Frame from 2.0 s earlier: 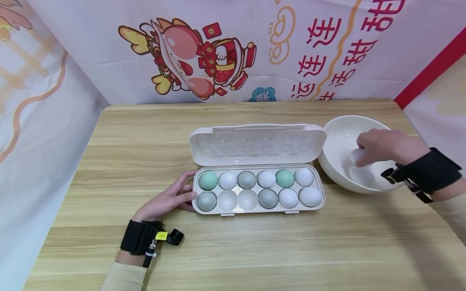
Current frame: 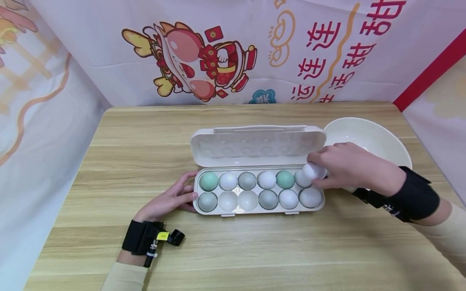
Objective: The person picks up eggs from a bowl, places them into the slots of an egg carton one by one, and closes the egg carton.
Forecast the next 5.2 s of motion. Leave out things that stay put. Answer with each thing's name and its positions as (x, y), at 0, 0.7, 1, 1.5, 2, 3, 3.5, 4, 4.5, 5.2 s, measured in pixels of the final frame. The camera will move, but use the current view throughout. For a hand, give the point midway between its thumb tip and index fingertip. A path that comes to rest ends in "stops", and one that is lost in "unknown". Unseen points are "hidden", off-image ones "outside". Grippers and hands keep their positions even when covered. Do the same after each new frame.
white egg: (314, 171) (293, 177) (284, 179) (270, 180) (247, 183) (227, 199) stops
right hand: (309, 175) (287, 181) (279, 182) (266, 185) (242, 187) (227, 197) (226, 201) (222, 199) (226, 198) (251, 186)

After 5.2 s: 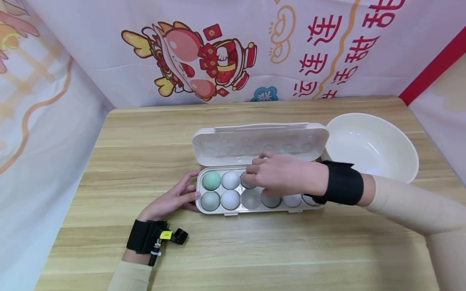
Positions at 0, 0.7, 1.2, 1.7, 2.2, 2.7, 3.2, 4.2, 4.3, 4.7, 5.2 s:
white egg: (368, 175) (368, 175) (368, 175) (368, 175) (368, 175) (368, 175) (365, 174) (359, 167) (358, 164) (356, 159) (359, 155)
right hand: (253, 185) (286, 180) (308, 171) (331, 164) (339, 163) (347, 170) (355, 175) (351, 167) (349, 166) (348, 161) (349, 159)

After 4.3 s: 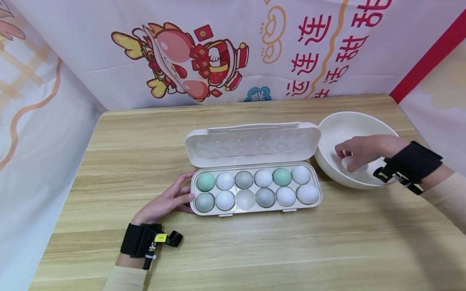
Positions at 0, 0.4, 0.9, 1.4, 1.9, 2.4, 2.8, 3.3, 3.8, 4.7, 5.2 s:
white egg: (349, 162) (348, 157) (350, 153) (347, 156) (343, 163) (334, 171) (320, 175) (297, 179) (275, 188) (247, 195) (241, 195)
right hand: (342, 164) (340, 159) (340, 157) (336, 160) (331, 166) (324, 175) (310, 179) (290, 183) (269, 190) (247, 196) (241, 196)

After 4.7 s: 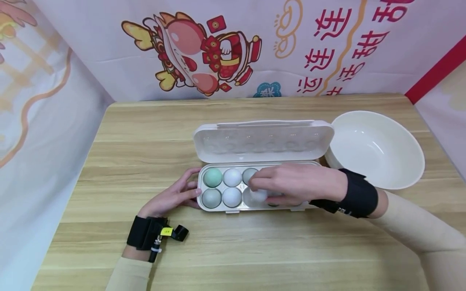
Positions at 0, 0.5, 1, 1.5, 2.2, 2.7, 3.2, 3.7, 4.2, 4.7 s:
white egg: (258, 194) (252, 194) (251, 198) (253, 201) (252, 201) (253, 197) stops
right hand: (257, 195) (251, 195) (246, 197) (246, 195) (247, 194) (249, 194) (252, 186) (268, 171) (281, 167) (297, 154)

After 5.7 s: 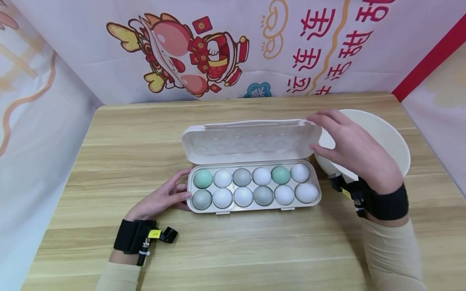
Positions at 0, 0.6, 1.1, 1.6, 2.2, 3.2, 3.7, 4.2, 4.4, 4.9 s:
white plastic egg carton: (252, 165) (252, 165) (252, 166) (252, 168) (252, 170) (253, 173) (253, 175) (253, 178) stops
right hand: (305, 136) (302, 138) (303, 141) (304, 144) (308, 149) (306, 156) (305, 151) (310, 155) (310, 161) (310, 172)

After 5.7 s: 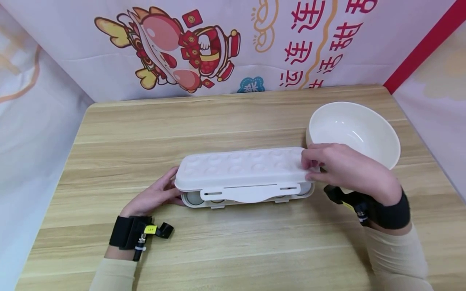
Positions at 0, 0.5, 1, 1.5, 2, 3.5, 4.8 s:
right hand: (301, 176) (301, 178) (298, 181) (297, 183) (297, 184) (296, 187) (295, 189)

